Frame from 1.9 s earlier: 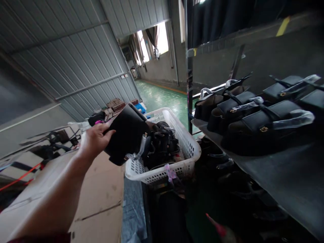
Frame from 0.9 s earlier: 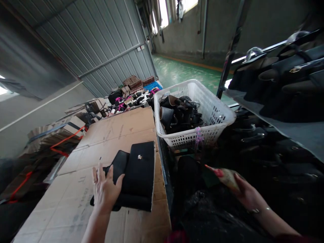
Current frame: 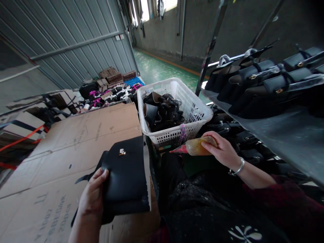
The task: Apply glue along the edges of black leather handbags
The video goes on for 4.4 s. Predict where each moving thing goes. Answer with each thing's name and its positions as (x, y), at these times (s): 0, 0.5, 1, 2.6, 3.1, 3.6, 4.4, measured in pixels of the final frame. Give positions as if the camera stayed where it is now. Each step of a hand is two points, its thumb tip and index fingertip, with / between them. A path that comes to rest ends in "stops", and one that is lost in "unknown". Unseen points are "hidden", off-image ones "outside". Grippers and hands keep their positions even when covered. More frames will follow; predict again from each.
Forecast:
black leather handbag: (122, 179) (132, 165) stops
glue bottle with red nozzle: (196, 146) (189, 148) (180, 149) (179, 151) (177, 161) (179, 169) (177, 182)
left hand: (114, 170)/(111, 168) (118, 167)/(119, 165) (117, 172)/(117, 168) (117, 170)/(115, 172) unknown
right hand: (202, 143)/(203, 140) (192, 144)/(196, 144) (182, 145)/(187, 145) (182, 146)/(185, 148) (179, 154)/(181, 156) (182, 162)/(184, 163) (179, 173)/(181, 173)

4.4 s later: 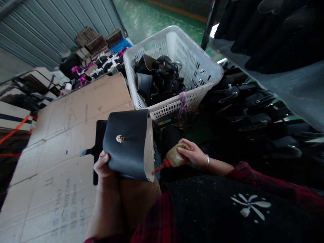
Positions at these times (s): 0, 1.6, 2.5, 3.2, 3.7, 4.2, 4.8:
black leather handbag: (126, 146) (115, 145) (114, 141) stops
glue bottle with red nozzle: (175, 157) (184, 127) (170, 114) (175, 125) (172, 128) (175, 130) (176, 137)
left hand: (109, 156)/(107, 155) (117, 170)/(114, 166) (122, 168)/(121, 165) (120, 168)/(118, 160) (120, 170)/(117, 165) stops
right hand: (177, 148)/(180, 147) (189, 120)/(189, 121) (174, 107)/(176, 107) (177, 118)/(179, 119) (174, 121)/(175, 122) (178, 123)/(180, 124) (177, 130)/(177, 131)

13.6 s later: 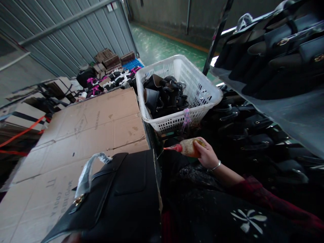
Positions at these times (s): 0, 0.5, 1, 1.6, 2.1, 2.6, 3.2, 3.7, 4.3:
black leather handbag: hidden (118, 182) (119, 170) (123, 172) (131, 169) (130, 171) (131, 170) (130, 168) (130, 167)
glue bottle with red nozzle: (189, 147) (188, 147) (186, 141) (186, 144) (191, 138) (179, 134) (182, 133) (178, 138) (178, 151)
right hand: (194, 142)/(195, 142) (191, 141)/(193, 140) (189, 136)/(190, 135) (189, 140)/(191, 138) (194, 133)/(198, 133) (181, 129)/(185, 130) (185, 128)/(187, 129) (181, 133)/(182, 135) (182, 143)/(182, 144)

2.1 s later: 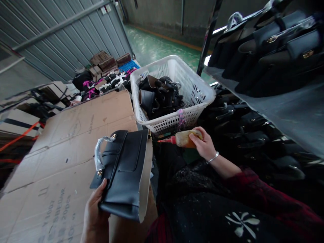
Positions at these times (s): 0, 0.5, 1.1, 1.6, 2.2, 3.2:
glue bottle with red nozzle: (185, 139) (174, 135) (176, 134) (172, 140) (173, 153) (175, 166)
right hand: (188, 134)/(191, 134) (175, 131)/(179, 131) (178, 129)/(181, 130) (175, 134)/(177, 136) (176, 145)/(177, 146) (176, 157)/(178, 157)

